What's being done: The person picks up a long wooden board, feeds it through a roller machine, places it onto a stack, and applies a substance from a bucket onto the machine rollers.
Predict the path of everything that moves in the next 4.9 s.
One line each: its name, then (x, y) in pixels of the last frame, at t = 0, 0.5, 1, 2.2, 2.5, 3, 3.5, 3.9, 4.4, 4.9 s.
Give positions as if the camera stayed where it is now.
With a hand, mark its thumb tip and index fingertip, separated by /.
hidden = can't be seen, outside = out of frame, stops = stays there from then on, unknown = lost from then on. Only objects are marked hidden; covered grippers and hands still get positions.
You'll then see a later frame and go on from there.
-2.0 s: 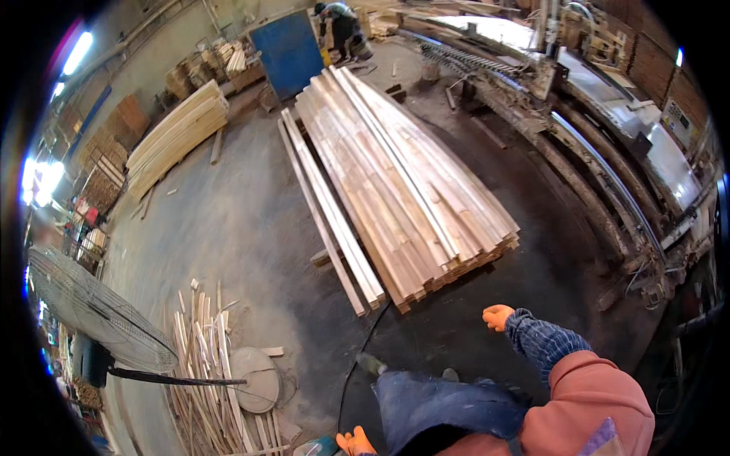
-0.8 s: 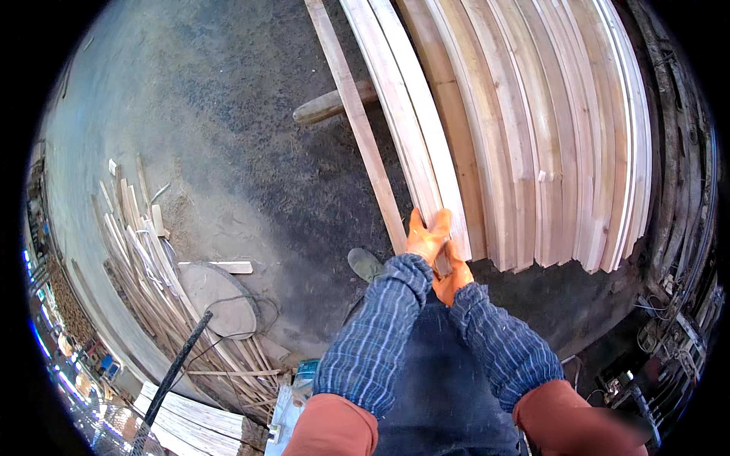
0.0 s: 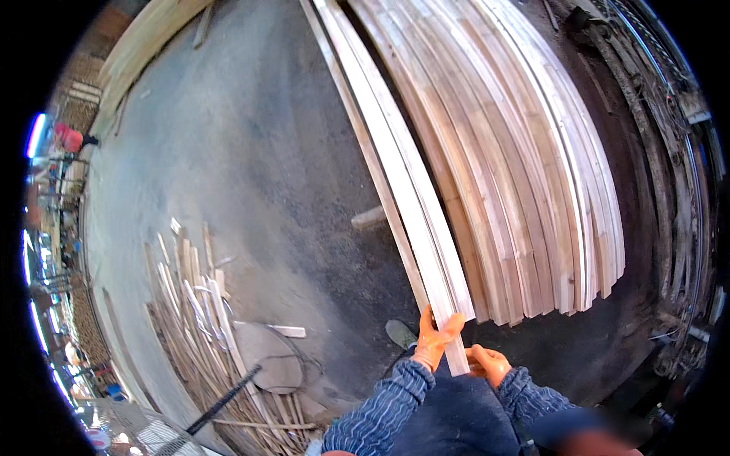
bundle of long pale wooden strips: (394, 160) (444, 130) (168, 66) (91, 54) hidden (107, 37) (126, 13) outside outside outside
left hand: (462, 318)/(444, 303) (414, 348)/(423, 334) (163, 302)/(243, 301) unknown
right hand: (475, 348)/(463, 353) (458, 382)/(429, 391) (239, 191)/(225, 215) (77, 74)/(67, 98) (150, 3)/(143, 24) outside outside outside outside outside

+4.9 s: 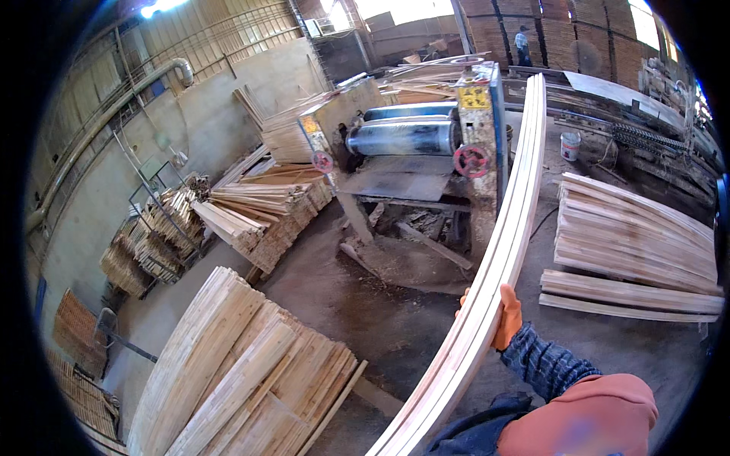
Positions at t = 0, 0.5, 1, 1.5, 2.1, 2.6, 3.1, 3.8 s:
bundle of long pale wooden strips: (481, 313) (358, 268) (335, 260) (332, 248) (355, 177) (369, 174) (362, 198) (376, 128)
left hand: outside/(258, 440) (201, 403)/(214, 384) (193, 394)/(205, 376) (200, 368)/(210, 351) (308, 187)/(296, 185) (199, 303)/(187, 307) (221, 233)/(218, 239) (287, 137)/(275, 133)
right hand: (510, 283)/(474, 286) (343, 240)/(315, 245) (328, 237)/(300, 236) (320, 219)/(297, 218) (355, 149)/(327, 158) (377, 131)/(380, 121) (378, 131)/(367, 125) (385, 111)/(377, 117)

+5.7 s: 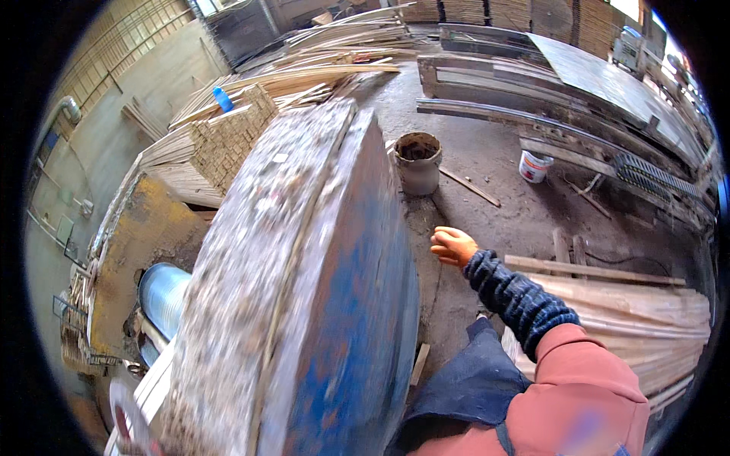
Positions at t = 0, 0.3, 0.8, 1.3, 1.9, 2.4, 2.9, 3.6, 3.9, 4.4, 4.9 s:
bundle of long pale wooden strips: (160, 376) (160, 376) (160, 376) (350, 282) (349, 269) (342, 310) (297, 292) (292, 293) (303, 275) (340, 286) (308, 282)
right hand: (438, 233)/(433, 230) (458, 172)/(457, 173) (365, 176)/(359, 179) (378, 163)/(376, 169) (364, 175)/(339, 181) (361, 196)/(344, 204) (349, 194)/(330, 202) (343, 189)/(323, 199) (339, 189)/(320, 191) (339, 192)/(315, 190) (345, 176)/(322, 181)

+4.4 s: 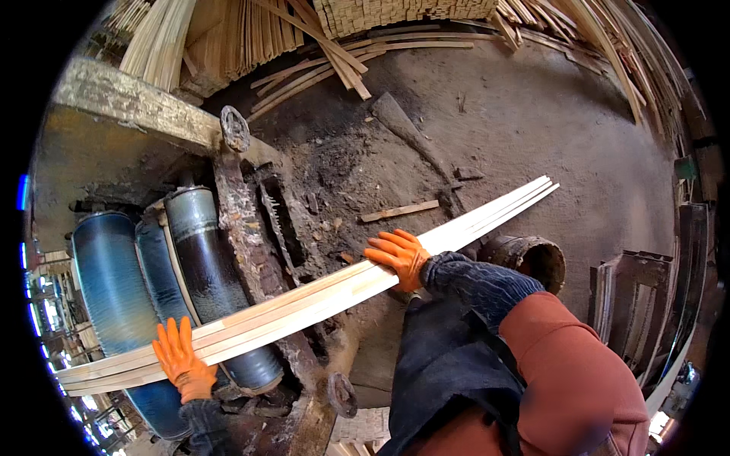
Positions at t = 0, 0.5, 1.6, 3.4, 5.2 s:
bundle of long pale wooden strips: (302, 306) (250, 325) (272, 331) hidden (623, 451)
left hand: (211, 360)/(180, 320) (207, 341)/(190, 319) (241, 334)/(227, 306) unknown
right hand: (392, 282)/(367, 250) (427, 267)/(397, 234) (512, 249)/(492, 210) unknown

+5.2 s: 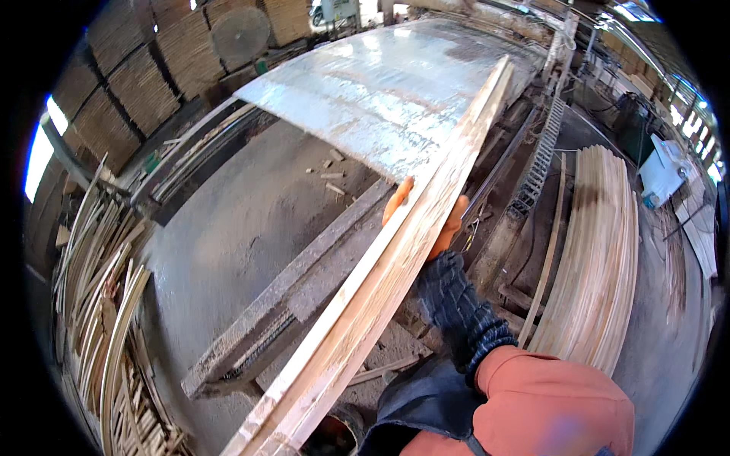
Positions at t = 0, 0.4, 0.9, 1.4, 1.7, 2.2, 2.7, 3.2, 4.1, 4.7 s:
bundle of long pale wooden strips: (416, 228) (311, 407) (300, 412) (330, 368) (323, 372) (364, 298) (341, 324) (335, 331) (378, 267) (410, 247)
right hand: (465, 198)/(410, 181) (417, 162)/(410, 215) (402, 205)/(390, 235) (457, 203)/(415, 204) (450, 213)/(408, 204) (391, 271)/(415, 233) (324, 432)/(292, 401) (282, 455)/(252, 452) (403, 264)/(374, 260) (433, 253)/(393, 244)

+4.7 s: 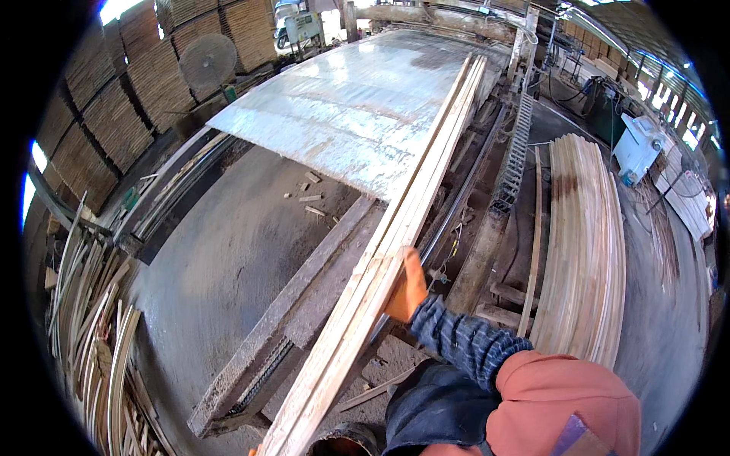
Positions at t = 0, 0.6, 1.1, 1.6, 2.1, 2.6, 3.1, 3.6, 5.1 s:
bundle of long pale wooden strips: (394, 245) (423, 193) (426, 191) (431, 179) (398, 182) (399, 183) (443, 135) (449, 129) (480, 77)
left hand: outside/(264, 447) outside outside outside (203, 445)/(196, 431) (235, 381)/(248, 379) (350, 223)/(348, 234) (400, 174)/(387, 193) (454, 101)/(450, 107)
right hand: (416, 247)/(377, 245) (451, 163)/(405, 173) (453, 177)/(407, 175) (470, 168)/(415, 156) (405, 157)/(391, 163) (401, 164)/(396, 161) (476, 136)/(481, 136) (574, 292)/(572, 286) (576, 154)/(577, 154)

